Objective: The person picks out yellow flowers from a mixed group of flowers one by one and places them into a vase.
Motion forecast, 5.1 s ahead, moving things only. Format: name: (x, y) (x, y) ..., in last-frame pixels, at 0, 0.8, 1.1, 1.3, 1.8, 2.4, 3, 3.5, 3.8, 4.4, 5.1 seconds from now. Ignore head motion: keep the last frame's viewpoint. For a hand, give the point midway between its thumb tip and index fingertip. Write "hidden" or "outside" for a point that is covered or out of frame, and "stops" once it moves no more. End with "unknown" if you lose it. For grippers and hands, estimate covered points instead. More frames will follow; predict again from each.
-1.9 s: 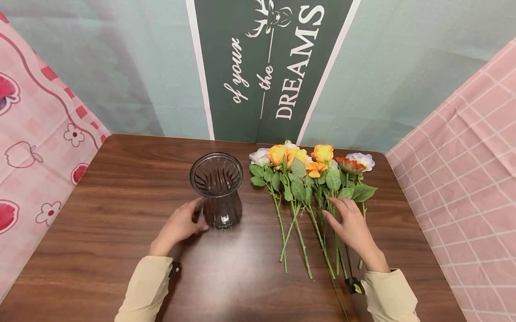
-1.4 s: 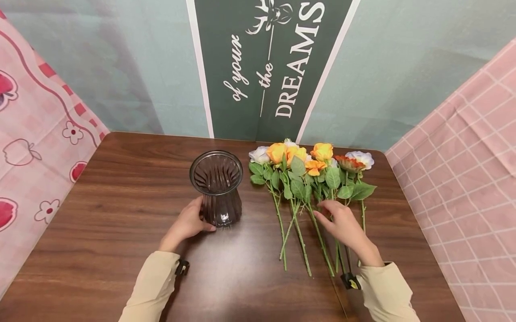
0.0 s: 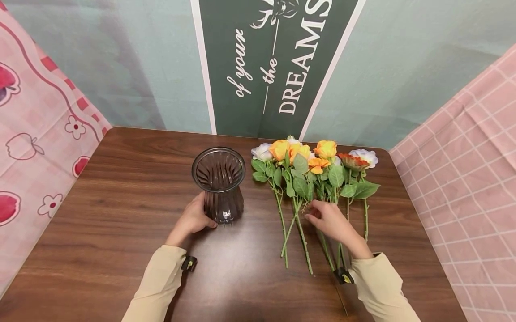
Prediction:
yellow-orange rose: (292, 195) (292, 195) (292, 195) (292, 196) (291, 195) (292, 195) (293, 195) (290, 193) (293, 191) (305, 190) (317, 193)
right hand: (312, 215) (306, 217) (304, 212) (305, 209) (302, 208) (301, 208) (302, 212) (299, 212) (300, 210) (309, 205) (313, 205)

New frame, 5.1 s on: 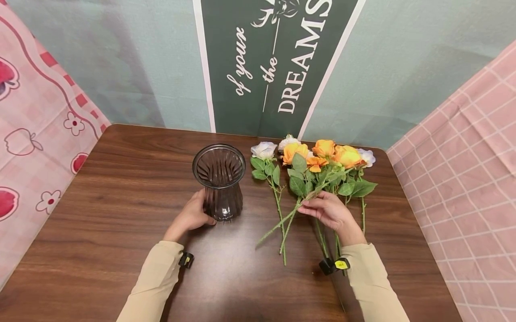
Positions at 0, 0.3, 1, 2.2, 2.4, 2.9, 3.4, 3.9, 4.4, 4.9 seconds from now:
yellow-orange rose: (315, 191) (320, 189) (322, 188) (328, 180) (329, 177) (331, 167) (336, 157) (335, 146) (326, 136) (314, 133)
right hand: (312, 203) (315, 199) (316, 200) (323, 188) (325, 185) (329, 176) (333, 164) (329, 154) (311, 144) (298, 142)

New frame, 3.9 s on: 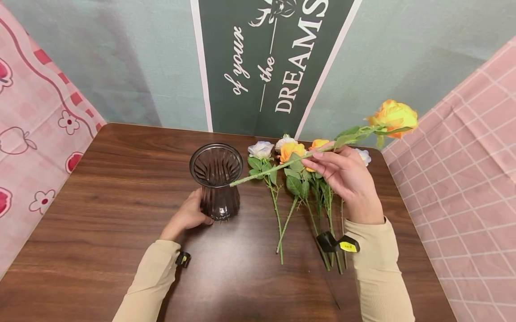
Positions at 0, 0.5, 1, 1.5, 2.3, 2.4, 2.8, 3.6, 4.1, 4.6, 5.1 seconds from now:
yellow-orange rose: (332, 145) (323, 135) (311, 131) (301, 128) (290, 121) (289, 120) (283, 121) (268, 121) (255, 123) (240, 133) (234, 145)
right hand: (326, 153) (308, 143) (295, 140) (281, 141) (272, 137) (270, 137) (263, 138) (255, 143) (246, 145) (241, 147) (246, 155)

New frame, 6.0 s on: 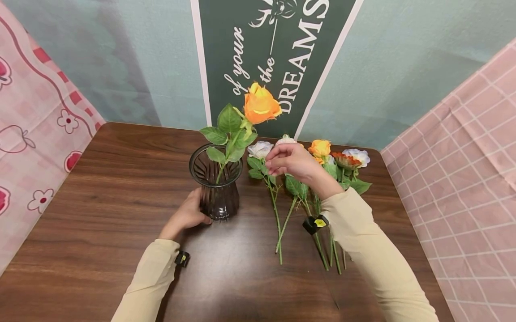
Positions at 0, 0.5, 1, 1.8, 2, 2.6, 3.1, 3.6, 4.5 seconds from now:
right hand: (272, 162) (288, 173) (305, 182) (327, 197) (329, 201) (328, 213) (325, 214) (329, 214) (330, 218)

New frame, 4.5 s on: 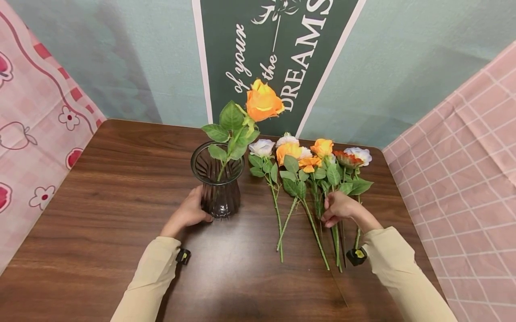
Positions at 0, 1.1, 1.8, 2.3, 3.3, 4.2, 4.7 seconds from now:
orange carnation with thin stem: (320, 199) (319, 200) (326, 194) (328, 189) stops
right hand: (332, 216) (327, 221) (335, 213) (337, 205) (330, 197) stops

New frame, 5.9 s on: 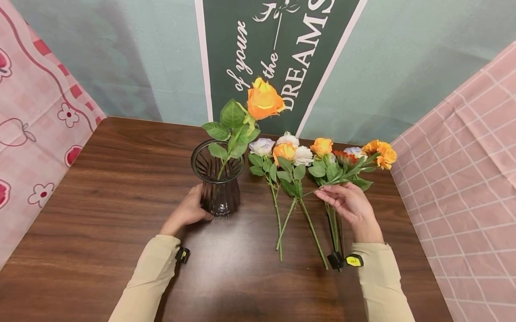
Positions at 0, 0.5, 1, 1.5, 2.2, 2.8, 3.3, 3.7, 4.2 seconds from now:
orange carnation with thin stem: (332, 182) (336, 177) (342, 168) (348, 155) (355, 138) (342, 130) (332, 130) (321, 129) (306, 128)
right hand: (334, 188) (338, 182) (343, 173) (350, 159) (356, 142) (338, 134) (324, 135) (314, 134) (296, 135)

